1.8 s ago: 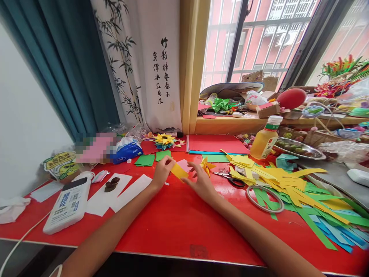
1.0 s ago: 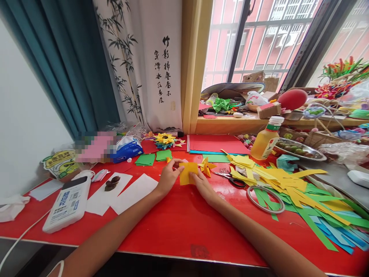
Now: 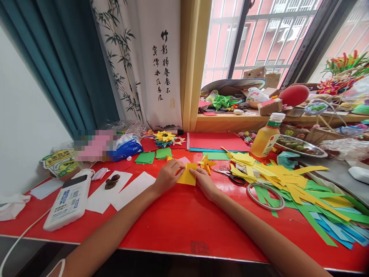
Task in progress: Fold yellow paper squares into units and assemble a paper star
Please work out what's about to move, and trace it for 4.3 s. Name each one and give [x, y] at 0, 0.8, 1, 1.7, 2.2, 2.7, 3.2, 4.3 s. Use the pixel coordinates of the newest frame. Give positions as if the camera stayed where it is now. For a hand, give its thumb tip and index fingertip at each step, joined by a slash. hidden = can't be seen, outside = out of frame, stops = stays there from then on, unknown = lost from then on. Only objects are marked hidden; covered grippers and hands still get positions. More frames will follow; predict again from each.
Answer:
left hand: [183, 169]/[186, 169] [185, 174]/[188, 173] [185, 174]/[187, 173] [186, 174]/[187, 174] [187, 170]/[189, 169] [185, 168]/[186, 166] [184, 166]/[186, 161] [185, 167]/[187, 163]

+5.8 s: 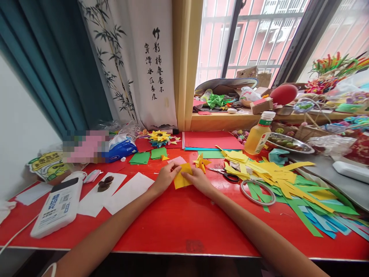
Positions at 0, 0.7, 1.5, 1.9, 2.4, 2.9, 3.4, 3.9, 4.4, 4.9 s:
yellow paper square: [183, 176] [182, 177] [181, 178] [182, 178] [181, 179] [181, 180] [181, 182] [179, 182] [179, 184] [176, 168]
left hand: [180, 167]/[181, 167] [178, 165]/[180, 169] [178, 166]/[180, 170] [179, 167]/[181, 170] [179, 167]/[181, 171] [179, 168]/[181, 171] [180, 169]/[180, 174] [180, 169]/[180, 173] [181, 169]/[180, 173] [171, 160]/[171, 162]
right hand: [183, 172]/[183, 176] [186, 169]/[180, 164] [184, 170]/[179, 166] [185, 168]/[179, 164] [184, 169]/[177, 169] [183, 170]/[176, 170] [182, 170]/[178, 175] [181, 171]/[182, 177] [180, 173]/[181, 179] [190, 161]/[188, 166]

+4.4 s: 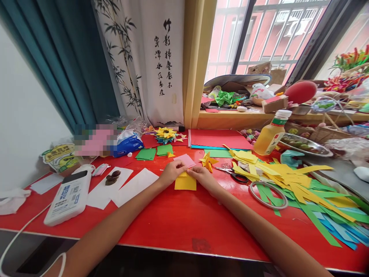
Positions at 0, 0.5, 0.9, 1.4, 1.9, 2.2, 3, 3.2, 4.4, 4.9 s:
yellow paper square: [186, 182] [182, 165] [190, 161] [187, 161] [189, 161] [190, 162] [189, 161] [190, 161] [190, 163] [185, 161]
left hand: [188, 167]/[186, 171] [178, 157]/[178, 159] [183, 162]/[181, 161] [191, 171]/[191, 162] [187, 164]/[188, 166] [187, 165]/[188, 167] [188, 165]/[186, 168] [188, 166]/[186, 168] [187, 167]/[186, 164] [183, 161]/[181, 154]
right hand: [187, 170]/[188, 177] [198, 159]/[195, 164] [190, 168]/[186, 171] [194, 164]/[194, 167] [191, 167]/[191, 170] [190, 169]/[189, 172] [190, 167]/[188, 169] [191, 167]/[188, 169] [188, 173]/[187, 174] [191, 168]/[192, 170]

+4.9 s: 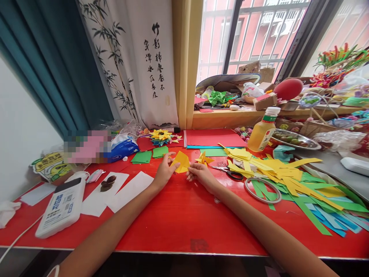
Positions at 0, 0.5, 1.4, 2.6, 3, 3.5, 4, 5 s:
yellow paper square: [181, 162] [185, 172] [186, 175] [185, 177] [186, 174] [181, 176] [185, 162] [186, 167]
left hand: [179, 163]/[177, 155] [180, 167]/[183, 166] [181, 175]/[186, 175] [183, 167]/[183, 171] [182, 167]/[185, 163] [180, 166]/[185, 165] [183, 167]/[182, 156] [181, 163]/[183, 158]
right hand: [187, 169]/[188, 170] [190, 165]/[187, 168] [190, 166]/[185, 167] [187, 169]/[184, 170] [189, 167]/[188, 170] [185, 169]/[184, 173] [189, 164]/[189, 169] [193, 163]/[189, 164]

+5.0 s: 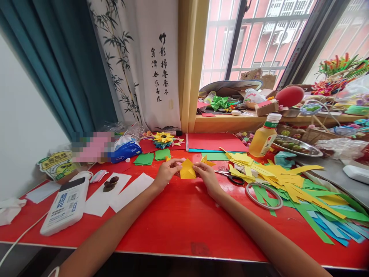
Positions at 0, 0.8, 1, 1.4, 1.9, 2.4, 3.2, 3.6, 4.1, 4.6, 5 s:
yellow paper square: [187, 170] [190, 174] [189, 175] [186, 173] [188, 178] [187, 179] [191, 173] [187, 168] [186, 168] [188, 170] [188, 170]
left hand: [183, 166]/[185, 161] [186, 168]/[188, 166] [187, 169]/[187, 169] [183, 168]/[186, 165] [186, 170]/[187, 170] [185, 170]/[186, 169] [189, 173]/[188, 167] [184, 168]/[183, 166] [183, 166]/[184, 164] [185, 170]/[186, 166] [183, 169]/[185, 169]
right hand: [194, 166]/[191, 167] [196, 166]/[190, 164] [195, 167]/[189, 165] [192, 169]/[187, 170] [191, 169]/[186, 172] [189, 171]/[186, 174] [193, 168]/[192, 173] [193, 165]/[192, 171] [192, 167]/[189, 167] [193, 169]/[189, 168] [195, 171]/[192, 170]

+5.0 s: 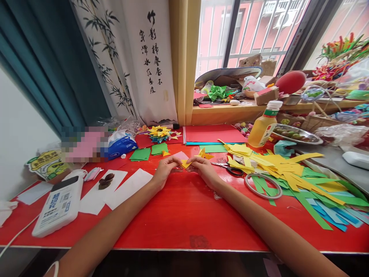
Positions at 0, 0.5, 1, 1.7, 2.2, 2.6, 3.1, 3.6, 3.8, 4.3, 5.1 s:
left hand: [180, 162]/[182, 163] [180, 162]/[182, 155] [182, 163]/[184, 164] [185, 166]/[183, 169] [183, 164]/[181, 167] [182, 164]/[182, 164] [182, 164]/[182, 161] [183, 164]/[182, 161] [184, 165]/[181, 163] [183, 164]/[183, 163] [184, 166]/[185, 165]
right hand: [192, 164]/[189, 163] [184, 169]/[185, 167] [187, 162]/[186, 166] [188, 163]/[190, 166] [186, 166]/[188, 168] [187, 163]/[188, 165] stops

